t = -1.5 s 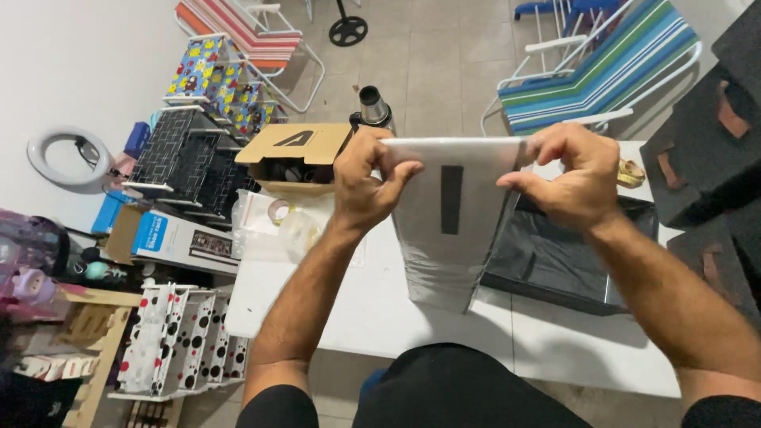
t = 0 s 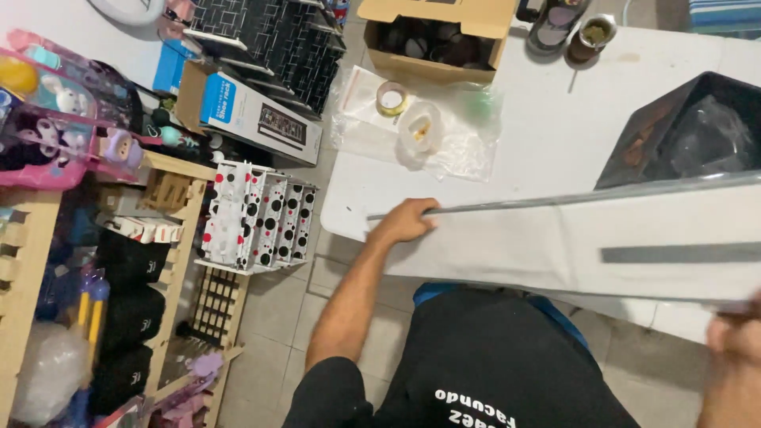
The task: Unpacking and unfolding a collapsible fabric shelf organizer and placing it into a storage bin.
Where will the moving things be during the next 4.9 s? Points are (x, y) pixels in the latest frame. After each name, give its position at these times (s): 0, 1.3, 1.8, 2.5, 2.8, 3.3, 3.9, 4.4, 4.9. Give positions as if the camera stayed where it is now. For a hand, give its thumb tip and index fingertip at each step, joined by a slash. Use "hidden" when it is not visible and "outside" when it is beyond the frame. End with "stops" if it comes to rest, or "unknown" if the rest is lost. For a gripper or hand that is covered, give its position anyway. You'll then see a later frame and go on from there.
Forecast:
flat white folded organizer in plastic wrap: (571, 244) (419, 196) stops
dark grey collapsible fabric bin: (690, 137) (690, 137) (690, 137) (634, 242) (589, 238) (576, 238) (584, 244) (589, 249) (592, 256)
clear plastic bag: (711, 140) (693, 166) (583, 152) (523, 119) stops
left hand: (433, 223)/(438, 213) (586, 238)/(590, 225) (558, 195)/(535, 164) (533, 180)/(510, 149) (580, 252)/(573, 251) (559, 232)/(528, 221) (559, 233)/(538, 224) (604, 237)/(585, 244) (618, 247)/(602, 243)
right hand: (674, 257)/(690, 259) (695, 169)/(722, 150) (702, 227)/(727, 188) (624, 286)/(618, 276) (689, 287)/(689, 286) (698, 266)/(730, 258) (707, 274)/(738, 263) (703, 269)/(719, 267) (669, 251)/(670, 245)

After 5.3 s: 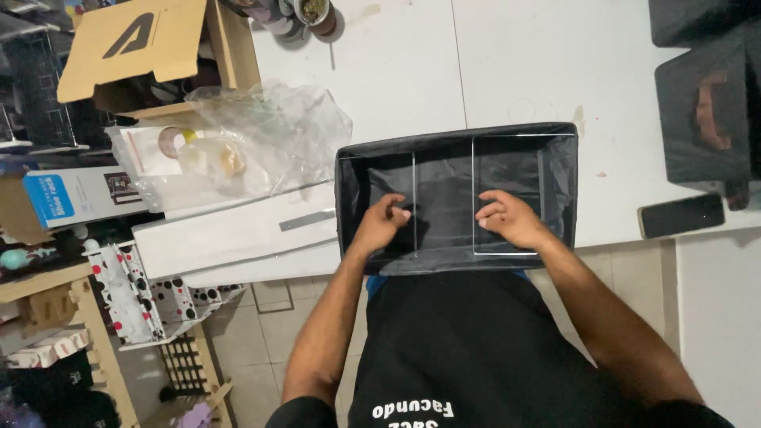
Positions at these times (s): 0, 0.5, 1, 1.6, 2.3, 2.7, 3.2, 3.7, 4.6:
left hand: (405, 212)/(402, 198) (361, 211)/(359, 200) (434, 198)/(435, 197) (436, 201)/(471, 196) (443, 200)/(471, 198) (445, 206)/(448, 226) (366, 201)/(369, 207) (414, 154)/(407, 128) (429, 253)/(431, 223)
right hand: (484, 221)/(483, 194) (568, 193)/(586, 178) (464, 206)/(473, 198) (526, 186)/(553, 162) (530, 183)/(551, 168) (483, 174)/(421, 188) (474, 176)/(417, 182) (470, 180)/(429, 182) (502, 229)/(523, 190)

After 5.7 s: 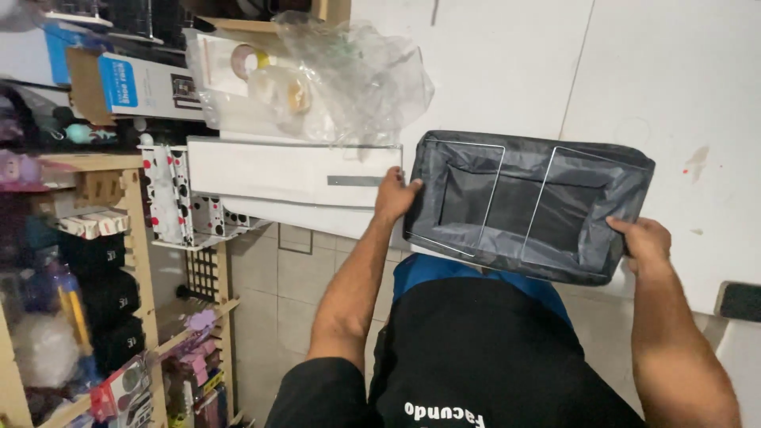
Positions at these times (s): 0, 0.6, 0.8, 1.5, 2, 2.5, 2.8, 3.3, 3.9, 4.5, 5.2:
dark grey collapsible fabric bin: (526, 204) (587, 227) (644, 245) (660, 281) (665, 287) (648, 284) (655, 290) (654, 314) (643, 351) (638, 327) (623, 265)
clear plastic bag: (360, 77) (363, 79) (423, 104) (518, 127) (501, 121) (505, 124) (563, 148) (487, 149) (474, 133) (482, 144) (479, 146)
left hand: (419, 179)/(400, 169) (361, 122)/(336, 101) (438, 155)/(447, 118) (522, 189)/(493, 145) (498, 166)/(511, 164) (552, 174)/(542, 177) (465, 137)/(466, 134) (485, 174)/(486, 146) (525, 233)/(520, 190) (507, 199)/(509, 197) (501, 226)/(508, 212)
right hand: (606, 216)/(620, 219) (670, 275)/(680, 262) (727, 321)/(735, 310) (687, 395)/(716, 371) (706, 379)/(725, 373) (665, 401)/(695, 362) (701, 374)/(719, 366) (697, 408)/(688, 412) outside (729, 395)/(736, 372) (694, 341)/(700, 319)

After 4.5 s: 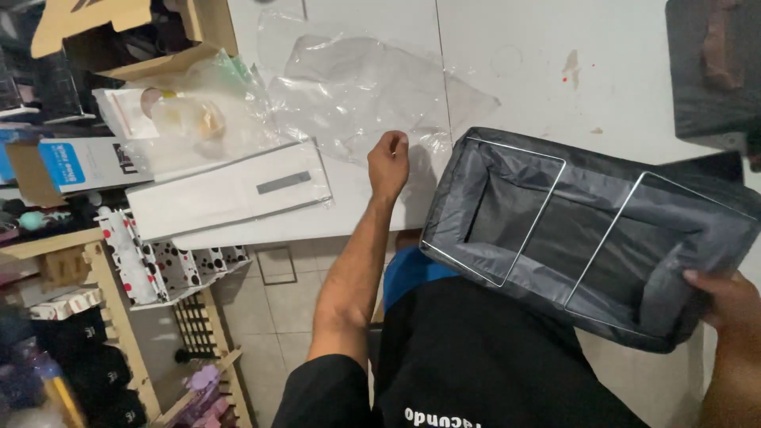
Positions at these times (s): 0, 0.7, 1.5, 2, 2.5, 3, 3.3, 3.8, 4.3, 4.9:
dark grey collapsible fabric bin: (585, 235) (553, 180) (537, 172) (528, 162) (526, 156) (580, 204) (595, 218) (622, 240) (624, 241) (605, 255)
clear plastic bag: (363, 95) (358, 96) (353, 99) (358, 83) (348, 87) (303, 108) (352, 73) (399, 120) (392, 109) (394, 114)
left hand: (402, 139)/(407, 139) (405, 166)/(409, 152) (428, 162)/(433, 146) (380, 168)/(371, 155) (358, 169)/(357, 158) (372, 69)/(359, 78) (492, 40)/(461, 38) (445, 214)/(431, 172) (441, 162)/(435, 153) (427, 174)/(424, 172)
right hand: (682, 269)/(685, 247) (636, 229)/(638, 208) (612, 223)/(612, 201) (603, 220)/(604, 201) (602, 214)/(599, 193) (672, 253)/(678, 239) (675, 318)/(680, 280) (706, 324)/(713, 313) (737, 301)/(736, 278) (707, 297)/(709, 276)

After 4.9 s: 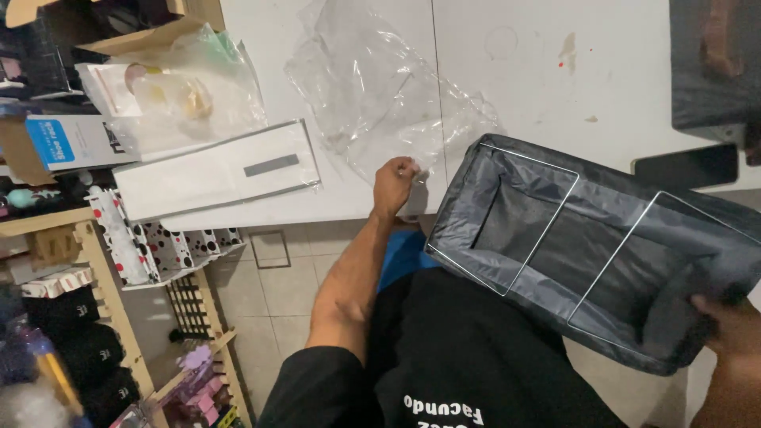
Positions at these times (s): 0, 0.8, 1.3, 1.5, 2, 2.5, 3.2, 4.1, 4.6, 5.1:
dark grey collapsible fabric bin: (594, 250) (549, 202) (527, 188) (534, 191) (531, 192) (516, 180) (510, 173) (502, 166) stops
clear plastic bag: (383, 101) (374, 91) (364, 86) (368, 83) (362, 83) (378, 87) (371, 85) (380, 78) (386, 77) (387, 75)
left hand: (415, 164)/(413, 162) (416, 177)/(417, 172) (399, 161)/(397, 156) (396, 156)/(398, 159) (400, 166)/(399, 168) (369, 174)/(369, 170) (368, 176)/(376, 182) (375, 156)/(383, 160) (390, 155)/(390, 154) (389, 150)/(386, 146)
right hand: (692, 295)/(696, 274) (622, 247)/(627, 242) (592, 239)/(606, 232) (598, 246)/(609, 229) (598, 242)/(605, 229) (584, 238)/(596, 223) (575, 235)/(589, 212) (573, 228)/(580, 206) (574, 231)/(578, 215) (571, 232)/(581, 221)

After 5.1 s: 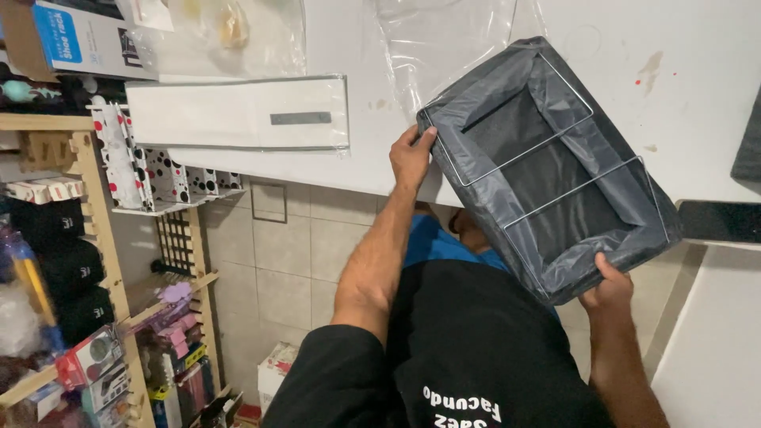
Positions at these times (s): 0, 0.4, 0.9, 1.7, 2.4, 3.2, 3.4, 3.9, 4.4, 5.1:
dark grey collapsible fabric bin: (549, 171) (543, 177) (550, 174) (549, 172) (552, 169) (544, 160) (547, 158) (491, 155) (496, 176) (488, 174)
clear plastic bag: (452, 48) (443, 50) (447, 49) (445, 52) (444, 53) (431, 54) (427, 52) (438, 26) (517, 21) (538, 30)
left hand: (433, 130)/(429, 124) (410, 127)/(402, 159) (410, 137)/(407, 123) (408, 134)/(413, 132) (411, 135)/(417, 132) (420, 126)/(419, 126) (445, 133)/(443, 142) (413, 106)/(416, 101) (441, 107)/(448, 98) (427, 147)/(431, 153)
right hand: (594, 256)/(604, 246) (594, 259)/(606, 251) (594, 261)/(610, 244) (596, 259)/(609, 256) (595, 257)/(610, 243) (589, 246)/(598, 229) (594, 243)/(602, 224) (593, 251)/(589, 251) (599, 41)/(590, 62) (572, 143)/(563, 146)

